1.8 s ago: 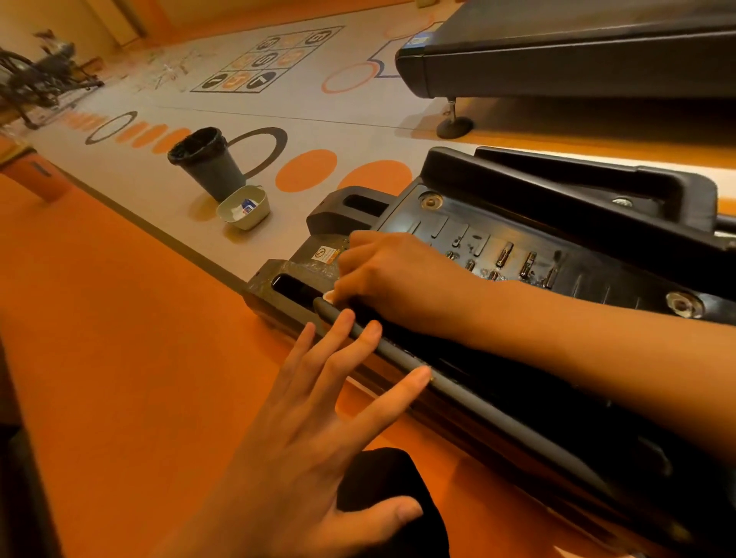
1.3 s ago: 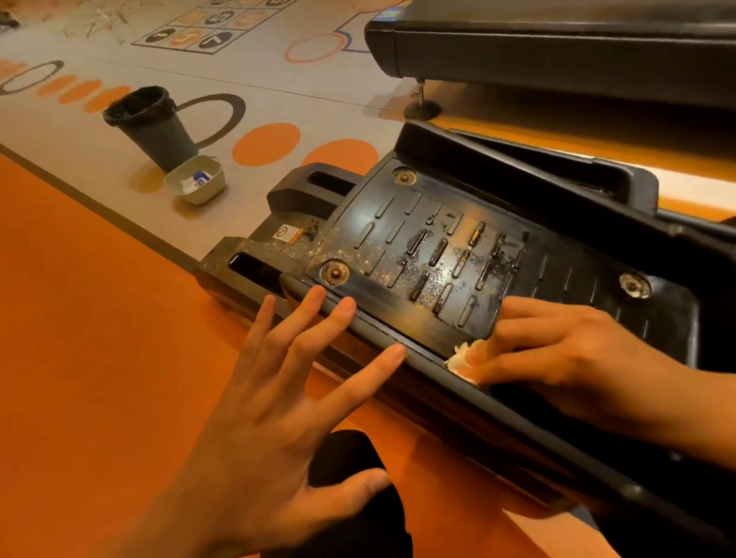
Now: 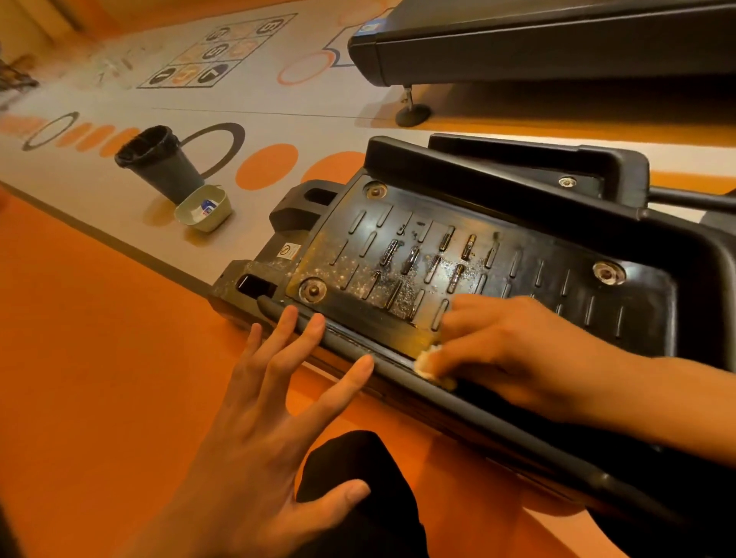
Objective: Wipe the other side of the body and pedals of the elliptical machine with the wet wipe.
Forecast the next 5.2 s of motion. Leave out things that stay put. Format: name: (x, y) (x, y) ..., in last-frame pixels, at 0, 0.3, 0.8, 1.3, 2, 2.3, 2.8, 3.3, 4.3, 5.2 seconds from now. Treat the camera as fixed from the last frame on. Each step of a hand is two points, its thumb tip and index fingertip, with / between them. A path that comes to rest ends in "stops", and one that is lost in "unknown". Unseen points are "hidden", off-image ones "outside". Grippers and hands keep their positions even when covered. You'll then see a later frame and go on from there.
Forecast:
crumpled white wet wipe: (429, 365) (365, 336) (347, 329) (309, 218) (293, 261) (312, 246) (355, 219) (346, 242) (372, 231) (339, 299)
left hand: (371, 467)/(368, 356) (374, 464)/(370, 355) (379, 461)/(372, 353) (373, 463)/(369, 354) (370, 421)/(378, 313) (366, 397)/(356, 304) (374, 405)/(356, 307) (385, 397)/(359, 303) (356, 308)/(312, 238) (347, 307)/(306, 237)
right hand: (429, 363)/(431, 378) (375, 336)/(364, 339) (355, 328)/(343, 334) (325, 214)/(311, 214) (296, 255)/(288, 257) (315, 234)/(306, 242) (370, 213)/(357, 216) (364, 241)/(350, 242) (383, 230)/(372, 234) (347, 284)/(338, 287)

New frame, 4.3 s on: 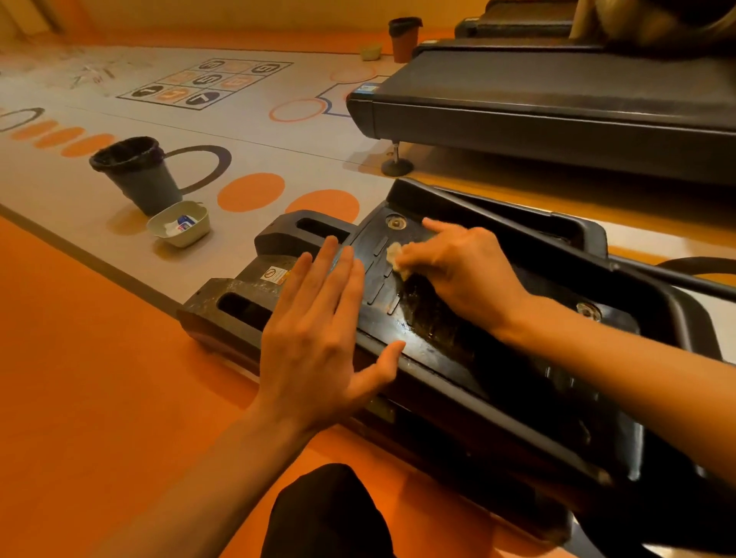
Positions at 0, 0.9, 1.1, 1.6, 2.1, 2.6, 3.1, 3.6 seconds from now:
crumpled white wet wipe: (397, 258) (364, 316) (359, 285) (378, 302) (417, 233) (411, 275) (420, 244) (449, 249)
left hand: (398, 320)/(351, 256) (391, 318)/(349, 254) (387, 320)/(350, 254) (388, 322)/(357, 257) (436, 353)/(387, 256) (444, 362)/(380, 291) stops
right hand: (408, 257)/(397, 260) (375, 302)/(362, 305) (381, 291)/(369, 293) (399, 321)/(382, 311) (445, 243)/(413, 231) (439, 296)/(414, 283) (440, 257)/(424, 249) (474, 253)/(448, 244)

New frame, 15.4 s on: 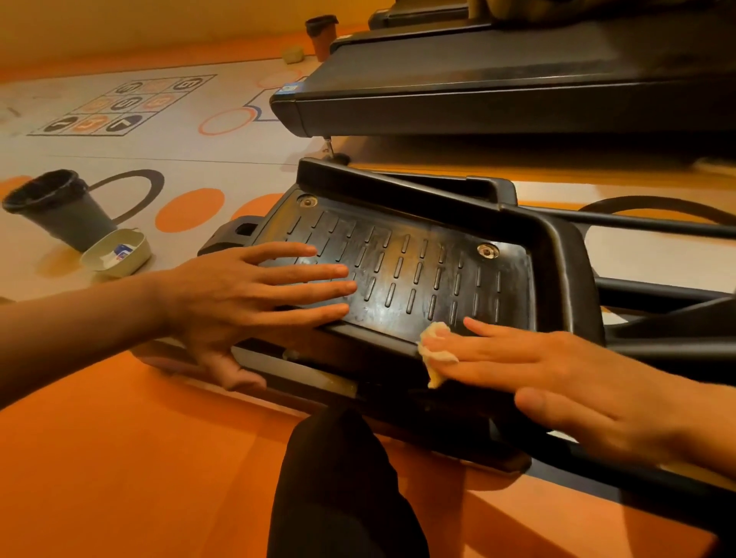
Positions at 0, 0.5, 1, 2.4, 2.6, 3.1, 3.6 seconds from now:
crumpled white wet wipe: hidden hidden (436, 362) (385, 321) (403, 327) (381, 320) (392, 320)

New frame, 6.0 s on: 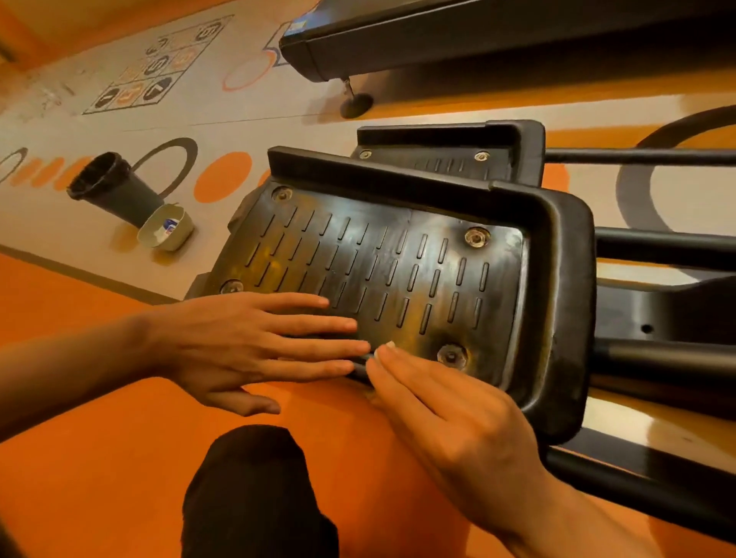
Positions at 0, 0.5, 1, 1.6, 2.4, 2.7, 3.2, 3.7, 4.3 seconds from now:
crumpled white wet wipe: hidden hidden (472, 442) (421, 375) (428, 338) (424, 397) (525, 462) (461, 428) (306, 362)

